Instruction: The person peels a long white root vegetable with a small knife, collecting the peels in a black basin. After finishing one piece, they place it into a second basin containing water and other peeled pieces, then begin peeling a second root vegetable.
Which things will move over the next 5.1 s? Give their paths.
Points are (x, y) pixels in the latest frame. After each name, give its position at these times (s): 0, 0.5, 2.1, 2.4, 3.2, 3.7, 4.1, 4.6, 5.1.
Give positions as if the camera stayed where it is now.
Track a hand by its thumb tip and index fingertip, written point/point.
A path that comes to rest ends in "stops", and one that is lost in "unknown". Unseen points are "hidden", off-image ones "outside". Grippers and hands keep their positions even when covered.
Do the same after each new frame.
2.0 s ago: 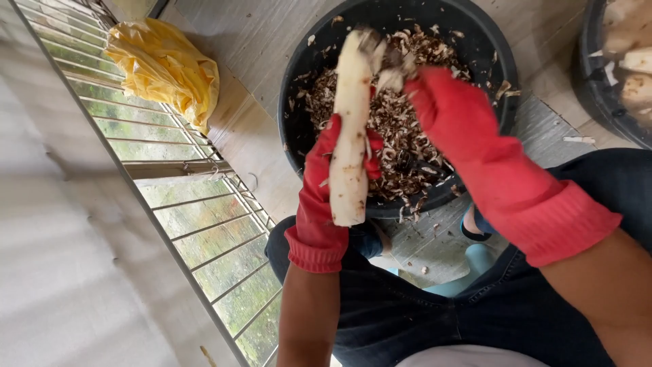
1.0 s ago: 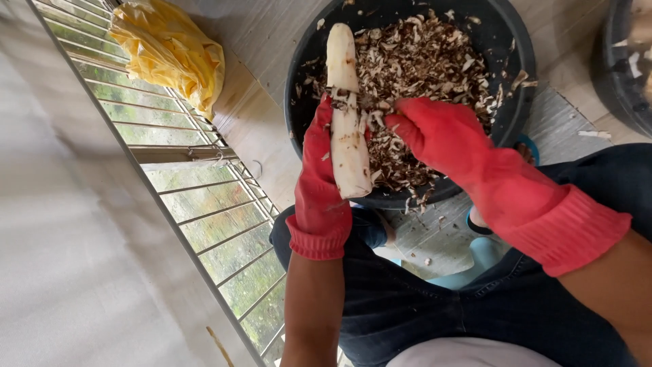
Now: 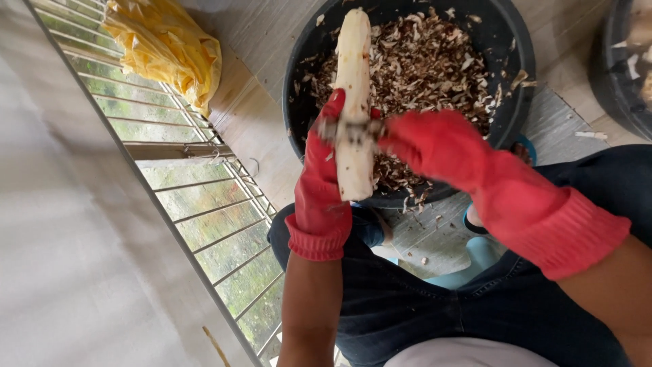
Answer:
long white root vegetable: (354, 104) (334, 100) (360, 112) (369, 113) (362, 118) (349, 102) (354, 98) (324, 89) (328, 94)
small yellow-handled peeling knife: (371, 131) (408, 104) (392, 83) (398, 77) (432, 34) (370, 143) (369, 136) (381, 146) (378, 145)
left hand: (332, 102)/(365, 103) (306, 106)/(341, 101) (339, 105)/(366, 103) (349, 107)/(371, 104) (347, 100)/(378, 112) (329, 99)/(366, 94) (336, 111)/(372, 102) (321, 108)/(353, 95) (324, 99)/(347, 85)
right hand: (386, 143)/(386, 140) (418, 106)/(421, 107) (403, 104)/(406, 92) (409, 96)/(412, 94) (429, 59)/(439, 54) (381, 154)/(385, 147) (381, 141)/(389, 139) (395, 159)/(388, 143) (389, 160)/(390, 137)

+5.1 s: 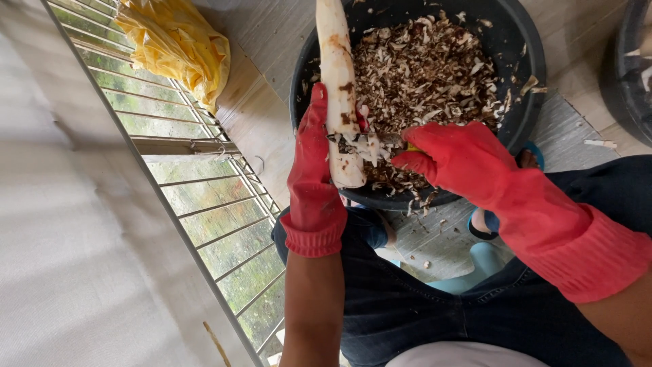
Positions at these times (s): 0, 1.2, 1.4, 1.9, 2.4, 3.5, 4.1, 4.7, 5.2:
long white root vegetable: (339, 92) (355, 92) (356, 92) (355, 97) (357, 103) (334, 94) (342, 99) (375, 115) (362, 108)
small yellow-handled peeling knife: (387, 145) (394, 123) (394, 117) (415, 88) (377, 141) (387, 143) (390, 133) (425, 73) (438, 56)
left hand: (336, 96)/(358, 84) (348, 97)/(356, 78) (345, 103)/(356, 83) (328, 93)/(371, 95) (332, 91)/(367, 87) (315, 89)/(341, 79) (333, 89)/(345, 80) (361, 104)/(363, 91) (368, 99)/(352, 88)
right hand: (399, 160)/(400, 137) (404, 143)/(412, 128) (400, 135)/(418, 121) (427, 89)/(431, 104) (397, 143)/(390, 125) (403, 158)/(399, 142) (405, 151)/(407, 132) (430, 92)/(438, 99) (438, 86)/(430, 95)

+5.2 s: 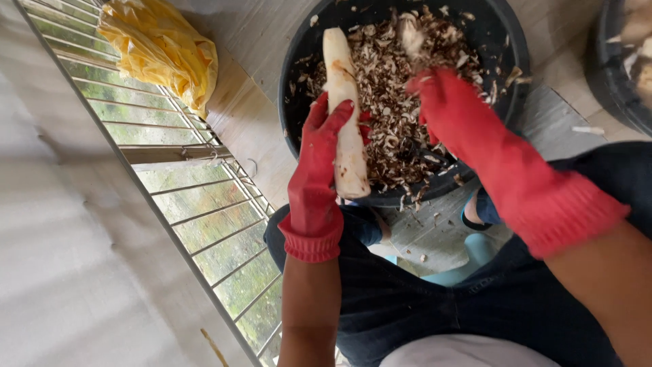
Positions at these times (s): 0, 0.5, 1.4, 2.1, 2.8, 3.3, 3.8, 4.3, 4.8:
long white root vegetable: (346, 114) (366, 126) (366, 130) (369, 133) (347, 110) (353, 106) (342, 113) (336, 114) (318, 116)
small yellow-handled peeling knife: (418, 59) (387, 101) (401, 74) (411, 55) (380, 101) (364, 137) (377, 138) (376, 130) (373, 157)
left hand: (351, 105)/(335, 94) (378, 120)/(365, 104) (368, 127)/(371, 104) (351, 138)/(378, 121) (300, 131)/(328, 115) (328, 109)/(361, 99) (333, 111)/(354, 93) (318, 104)/(338, 97) (309, 109)/(345, 101)
right hand: (420, 88)/(413, 98) (396, 115)/(399, 97) (410, 90)/(413, 86) (423, 76)/(421, 67) (383, 126)/(380, 117) (382, 137)/(380, 129) (395, 152)/(392, 144) (390, 146)/(398, 137) (393, 162)/(391, 156)

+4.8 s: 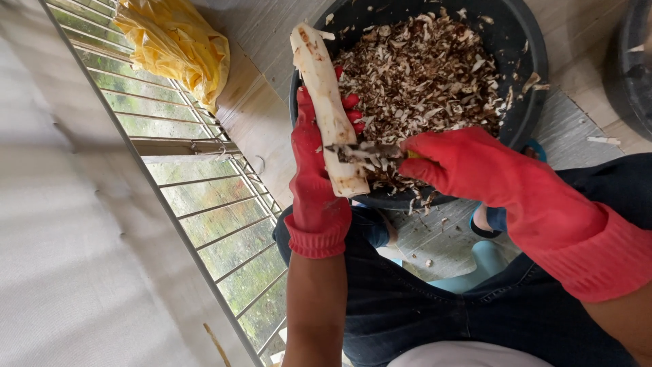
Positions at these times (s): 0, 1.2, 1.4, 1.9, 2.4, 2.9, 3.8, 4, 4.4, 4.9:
long white root vegetable: (330, 110) (329, 107) (334, 107) (348, 106) (375, 123) (396, 141) (397, 141) (392, 147) (376, 144) (394, 152)
small yellow-handled peeling knife: (385, 153) (391, 137) (383, 132) (370, 157) (407, 75) (425, 60) (437, 41) (443, 50) (406, 96) (449, 45)
left hand: (321, 102)/(359, 95) (344, 94)/(361, 101) (337, 122)/(355, 131) (323, 90)/(366, 80) (359, 111)/(395, 101) (410, 130)/(407, 99) (403, 131)/(409, 109) (390, 123)/(415, 116) (379, 112)/(418, 132) (394, 130)/(416, 122)
right hand: (406, 159)/(404, 153) (408, 155)/(410, 148) (398, 158)/(394, 144) (386, 163)/(382, 145) (414, 102)/(421, 94) (430, 96)/(434, 97) (451, 70)/(449, 81) (456, 65)/(449, 83) (423, 99)/(420, 106) (458, 71)/(453, 84)

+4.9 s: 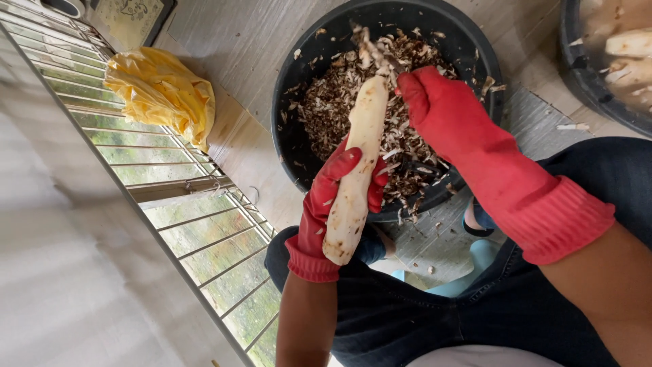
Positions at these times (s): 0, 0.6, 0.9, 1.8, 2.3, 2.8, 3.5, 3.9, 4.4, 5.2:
long white root vegetable: (358, 169) (344, 173) (360, 176) (331, 135) (360, 155) (374, 163) (378, 156) (369, 161) (373, 174) (371, 171)
small yellow-handled peeling knife: (389, 67) (385, 77) (393, 65) (388, 128) (378, 87) (373, 106) (375, 114) (360, 128) (380, 82) (374, 112)
left hand: (352, 150)/(374, 139) (335, 136)/(371, 162) (355, 154)/(377, 145) (351, 115)/(340, 102) (380, 147)/(363, 144) (394, 173)/(370, 157) (386, 161)/(357, 140) (391, 155)/(368, 146) (398, 169)/(378, 153) (387, 155)/(368, 137)
right hand: (400, 89)/(402, 100) (394, 91)/(398, 101) (407, 71)/(401, 92) (393, 130)/(398, 146) (381, 105)/(388, 84) (377, 127)/(403, 124) (375, 123)/(403, 134) (374, 136)/(393, 135) (387, 104)/(398, 93) (377, 125)/(389, 108)

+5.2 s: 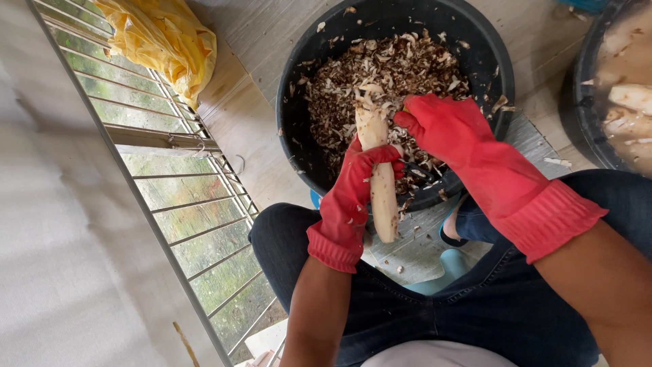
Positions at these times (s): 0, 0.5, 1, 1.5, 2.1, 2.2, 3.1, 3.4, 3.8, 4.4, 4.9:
long white root vegetable: (378, 163) (377, 162) (370, 155) (370, 160) (364, 157) (366, 159) (389, 165) (400, 160) (381, 166) (374, 163) (375, 159)
small yellow-handled peeling knife: (395, 106) (409, 82) (397, 106) (393, 111) (385, 128) (389, 108) (424, 94) (424, 90) (401, 108) (400, 112) (408, 93)
left hand: (400, 151)/(382, 129) (400, 155)/(394, 145) (372, 137)/(389, 145) (371, 136)/(387, 140) (361, 145)/(377, 141) (364, 148)/(381, 141) (380, 139)/(416, 163) (400, 143)/(401, 141) (408, 162)/(386, 149) (401, 156)/(377, 142) (398, 158)/(377, 142)
right hand: (396, 119)/(409, 105) (413, 99)/(426, 102) (404, 117)/(410, 124) (404, 110)/(409, 117) (394, 137)/(389, 126) (399, 123)/(395, 116) (396, 102)/(408, 115) (389, 117)/(407, 108) (401, 113)/(403, 112) (403, 123)/(413, 110) (404, 107)/(432, 115)

